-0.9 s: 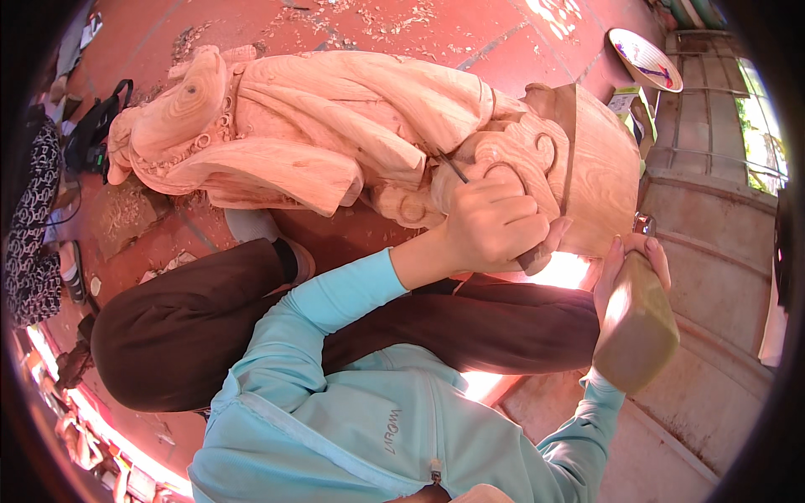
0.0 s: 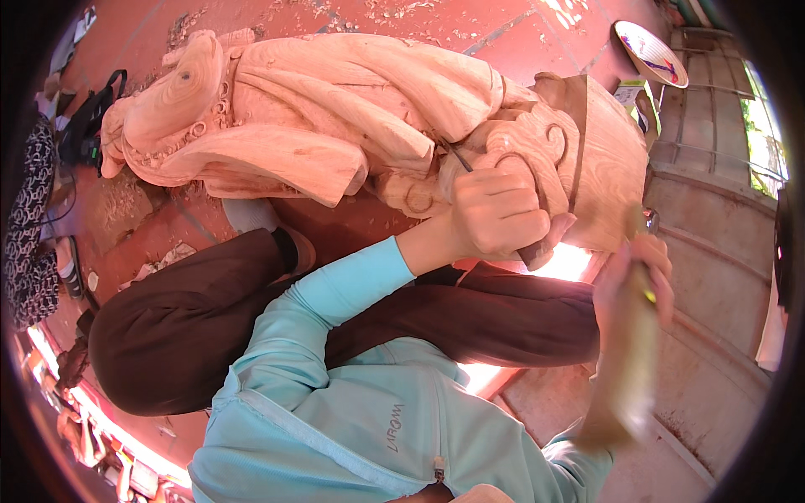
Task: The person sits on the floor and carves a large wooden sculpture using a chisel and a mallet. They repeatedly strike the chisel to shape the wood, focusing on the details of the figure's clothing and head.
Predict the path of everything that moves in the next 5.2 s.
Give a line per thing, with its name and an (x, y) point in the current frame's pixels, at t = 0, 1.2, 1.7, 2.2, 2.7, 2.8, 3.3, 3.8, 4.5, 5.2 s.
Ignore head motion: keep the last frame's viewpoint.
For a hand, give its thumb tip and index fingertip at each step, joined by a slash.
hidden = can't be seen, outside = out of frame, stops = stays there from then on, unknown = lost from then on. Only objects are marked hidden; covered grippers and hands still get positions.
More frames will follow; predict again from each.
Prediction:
metal chisel with dark handle: (467, 167) (472, 168) (468, 167) (464, 163) (460, 159) (458, 156) (463, 156) (486, 170) (475, 166) (462, 153)
green club-shaped mallet: (629, 340) (650, 318) (630, 333) (596, 302) (641, 330) (583, 250) (634, 267) (660, 304) (587, 279) (591, 259)
left hand: (550, 210)/(517, 226) (565, 213)/(532, 228) (555, 216)/(519, 228) (553, 203)/(521, 220) (557, 194)/(528, 206) (559, 187)/(532, 198) (553, 183)/(526, 203) (573, 233)/(547, 235) (566, 218)/(534, 228) (562, 201)/(531, 211)
right hand: (616, 250)/(629, 238) (640, 240)/(640, 245) (626, 240)/(640, 247) (630, 237)/(637, 235) (635, 238)/(642, 232) (626, 232)/(630, 227) (614, 231)/(641, 219) (636, 228)/(646, 231) (627, 229)/(632, 231) (634, 216)/(639, 228)

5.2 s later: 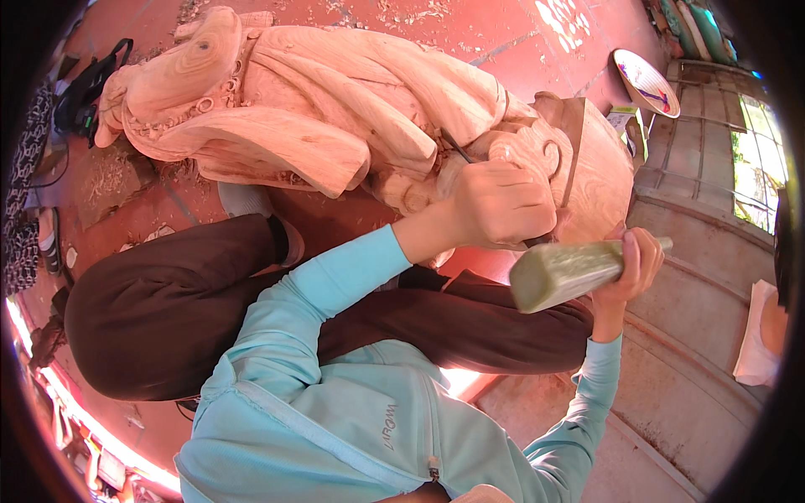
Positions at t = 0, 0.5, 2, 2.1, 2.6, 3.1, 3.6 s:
metal chisel with dark handle: (467, 158) (461, 153) (459, 157) (456, 150) (499, 194) (471, 158) (454, 143)
green club-shaped mallet: (579, 269) (654, 338) (657, 330) (585, 291) (639, 258) (652, 324) (584, 254)
left hand: (557, 212)/(528, 219) (550, 210)/(526, 213) (550, 202)/(523, 214) (551, 190)/(525, 204) (557, 204)/(535, 203) (550, 228)/(535, 225) (553, 198)/(520, 202)
right hand: (621, 232)/(626, 243) (638, 245)/(646, 246) (622, 238)/(642, 237) (611, 230)/(626, 222) (607, 234)/(639, 216) (621, 237)/(629, 241) (621, 223)/(630, 232)

